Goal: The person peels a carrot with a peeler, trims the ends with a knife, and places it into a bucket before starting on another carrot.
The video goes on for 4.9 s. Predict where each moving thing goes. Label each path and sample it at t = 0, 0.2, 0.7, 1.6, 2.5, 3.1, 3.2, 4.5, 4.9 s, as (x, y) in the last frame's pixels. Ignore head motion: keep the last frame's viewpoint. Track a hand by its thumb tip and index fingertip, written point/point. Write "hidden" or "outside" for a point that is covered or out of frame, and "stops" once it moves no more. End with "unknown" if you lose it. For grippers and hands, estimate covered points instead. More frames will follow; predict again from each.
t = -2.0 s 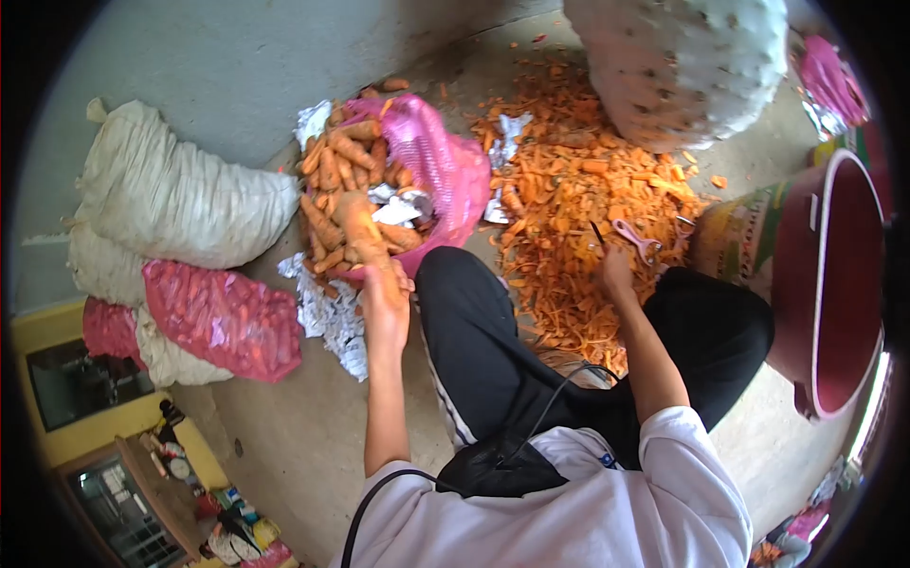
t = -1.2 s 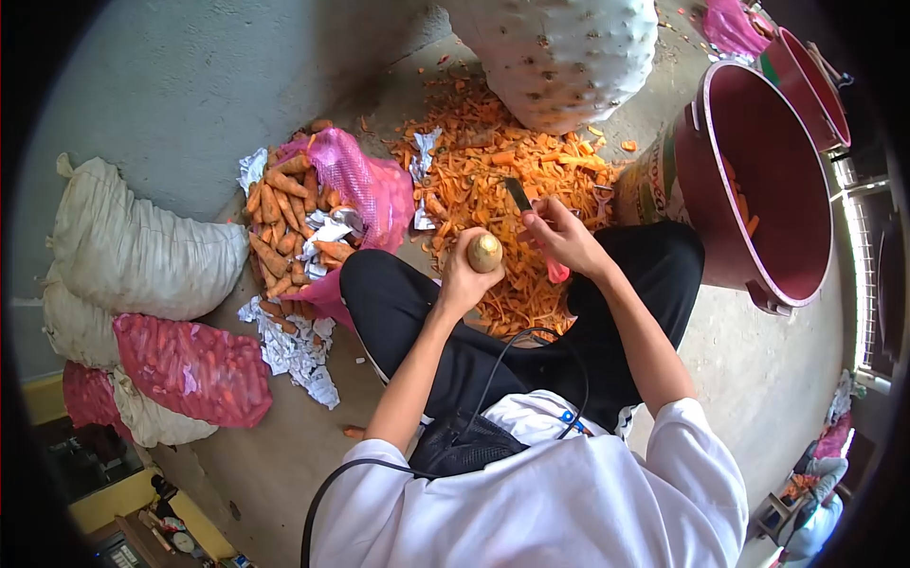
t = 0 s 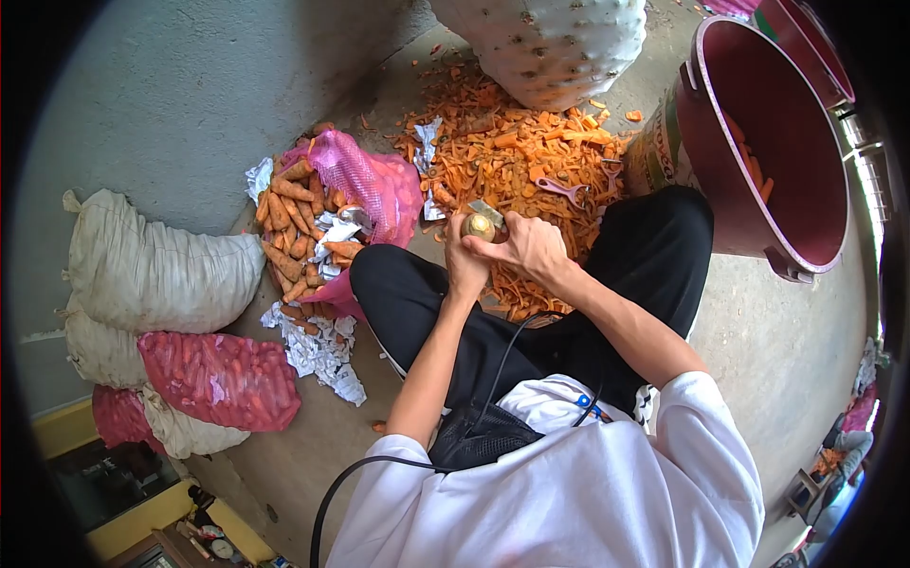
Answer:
large carrot: (478, 230) (478, 232) (481, 235) (469, 227) (487, 200) (469, 206) (470, 205) (480, 265) (479, 269)
knife with red-pink handle: (495, 220) (494, 220) (503, 228) (543, 210) (524, 183) (537, 216) stops
light pink peeler: (560, 190) (560, 190) (560, 190) (560, 190) (560, 190) (552, 181) (550, 187) (533, 269) (528, 282)
left hand: (492, 235)/(472, 219) (492, 235)/(472, 219) (505, 261)/(495, 230) (491, 230)/(461, 212) (492, 221)/(471, 187) (461, 198)/(481, 203) (460, 198)/(483, 202) (459, 252)/(494, 256) (457, 253)/(493, 259)
right hand: (471, 247)/(516, 239) (471, 246)/(516, 240) (483, 250)/(527, 240) (514, 191)/(527, 201) (495, 211)/(503, 204) (553, 182)/(556, 174) (551, 196)/(555, 187) (537, 205)/(546, 226) (536, 219)/(544, 237)

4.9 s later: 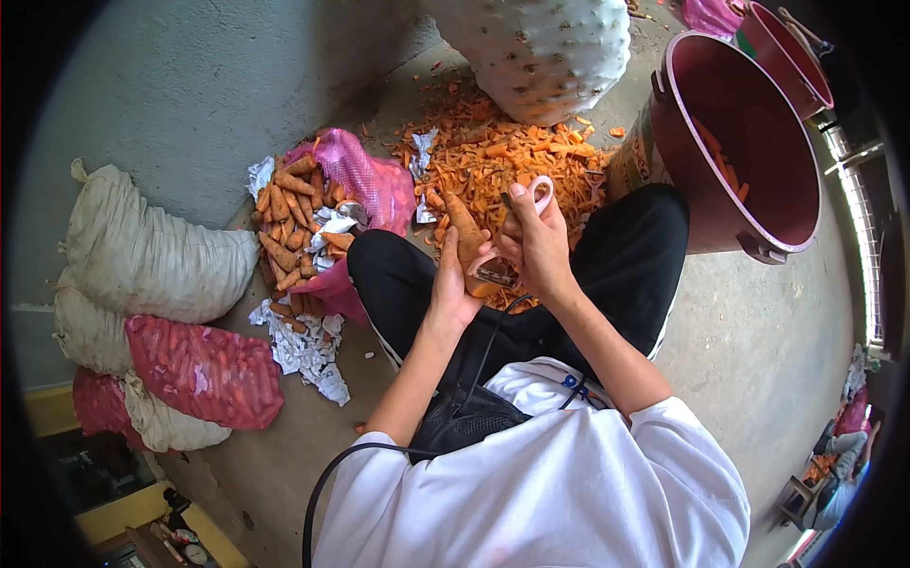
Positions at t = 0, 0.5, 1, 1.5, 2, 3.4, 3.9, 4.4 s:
large carrot: (469, 243) (482, 242) (487, 270) (465, 239) (464, 227) (482, 253) (451, 225) (454, 214)
light pink peeler: (513, 231) (515, 225) (502, 202) (505, 105) (513, 199) (491, 136) (498, 123) (505, 199)
left hand: (450, 228)/(482, 234) (463, 235)/(498, 235) (467, 243)/(487, 226) (453, 229)/(475, 240) (444, 221)/(476, 221) (463, 251)/(485, 255) (428, 218)/(459, 213) (432, 217)/(467, 214)
right hand: (520, 184)/(527, 202) (518, 183)/(527, 198) (504, 163)/(513, 180) (492, 92)/(499, 97) (516, 163)/(522, 180) (488, 110)/(491, 121) (504, 94)/(512, 110) (511, 163)/(518, 181)

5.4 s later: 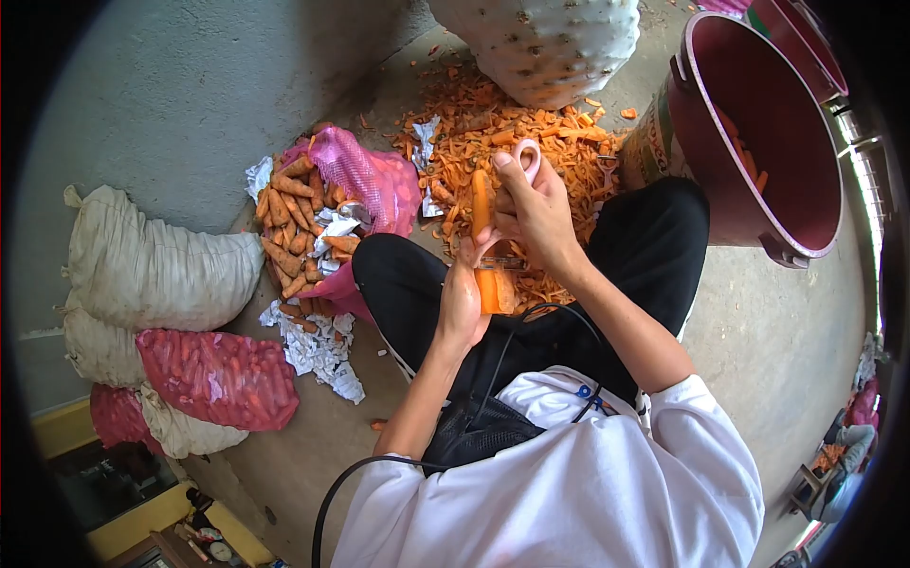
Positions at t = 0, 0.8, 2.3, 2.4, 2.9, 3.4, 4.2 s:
large carrot: (486, 241) (459, 232) (453, 225) (466, 233) (479, 267) (455, 246) (456, 238)
light pink peeler: (506, 203) (486, 165) (508, 233) (513, 206) (494, 117) (507, 203) (513, 238)
left hand: (462, 235)/(490, 225) (444, 231)/(461, 221) (435, 240)/(466, 228) (442, 236)/(478, 223) (449, 258)/(483, 262) (431, 230)/(467, 223) (429, 236)/(466, 225)
right hand: (503, 157)/(511, 173) (458, 168)/(490, 163) (512, 180)/(513, 197) (518, 156)/(518, 176) (486, 86)/(487, 100) (521, 145)/(525, 169) (527, 186)/(528, 203)

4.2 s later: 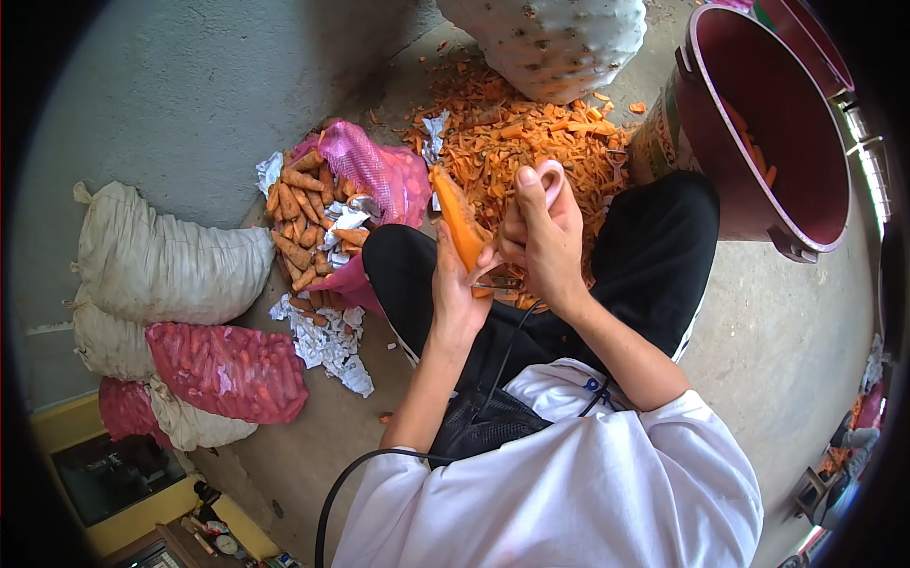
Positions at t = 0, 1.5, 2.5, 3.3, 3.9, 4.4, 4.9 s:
large carrot: (462, 227) (466, 233) (460, 231) (465, 231) (438, 235) (473, 241) (457, 249)
light pink peeler: (518, 224) (482, 151) (520, 230) (497, 220) (452, 179) (502, 86) (570, 289)
strip of carrot peel: hidden hidden hidden hidden hidden (569, 292) (572, 311)
left hand: (435, 224)/(472, 214) (442, 219)/(467, 208) (430, 219)/(468, 214) (442, 237)/(474, 233) (415, 231)/(451, 219) (448, 229)/(481, 221) (434, 239)/(468, 229)
right hand: (530, 172)/(533, 190) (456, 150)/(489, 159) (531, 161)/(537, 216) (488, 154)/(496, 190) (451, 121)/(456, 148) (501, 54)/(506, 80) (590, 311)/(582, 288)

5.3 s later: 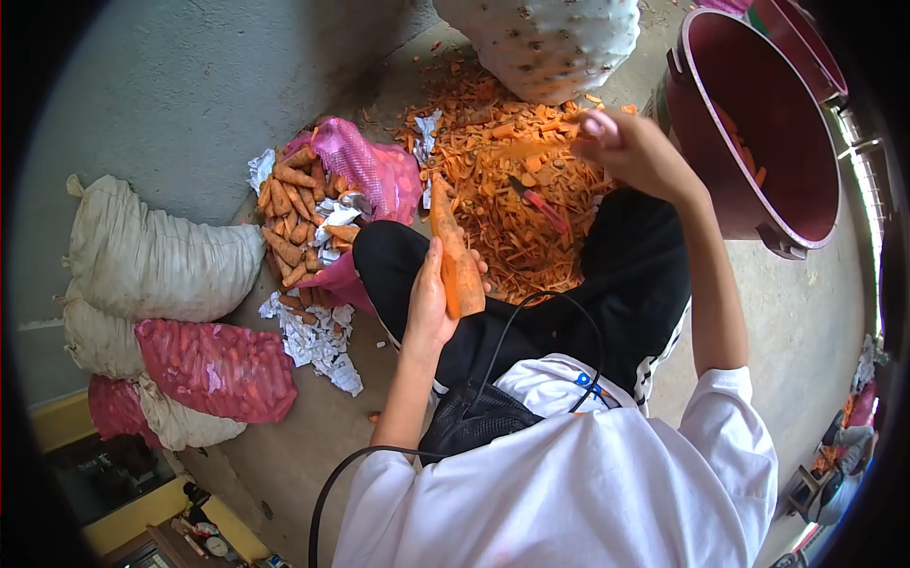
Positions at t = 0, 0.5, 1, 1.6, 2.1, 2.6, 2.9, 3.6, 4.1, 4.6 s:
large carrot: (455, 251) (466, 243) (463, 239) (467, 244) (455, 256) (477, 256) (464, 262) (483, 264) (469, 247) (462, 236)
light pink peeler: (594, 132) (525, 226) (513, 232) (506, 196) (500, 106) (493, 207) (466, 154) (514, 153) (519, 191) (501, 241)
left hand: (431, 239)/(463, 232) (443, 232)/(479, 223) (437, 229)/(480, 225) (446, 241)/(482, 220) (431, 249)/(466, 232) (458, 239)/(486, 230) (442, 248)/(477, 250) (462, 253)/(501, 253) (446, 239)/(488, 233) (445, 236)/(476, 234)
right hand: (574, 147)/(584, 136) (534, 155)/(525, 206) (525, 164)/(518, 202) (510, 129)/(508, 163) (498, 62)/(497, 83) (477, 141)/(484, 170) (456, 99)/(460, 120) (510, 110)/(512, 126) (503, 137)/(516, 167) (490, 181)/(497, 224)

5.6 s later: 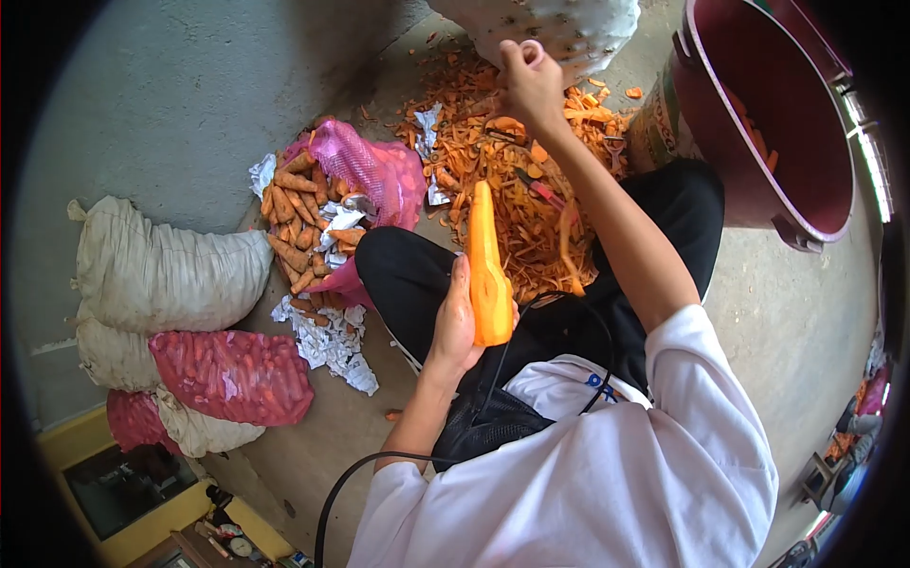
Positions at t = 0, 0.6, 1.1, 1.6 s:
large carrot: (488, 266) (507, 263) (487, 245) (482, 236)
light pink peeler: (515, 85) (521, 109) (538, 138) (511, 234)
left hand: (457, 260)/(498, 270) (477, 253)/(516, 263) (461, 238)/(495, 236) (463, 241)/(499, 249)
right hand: (506, 45)/(512, 69) (504, 71)/(511, 94) (533, 94)/(533, 125) (498, 168)/(506, 205)

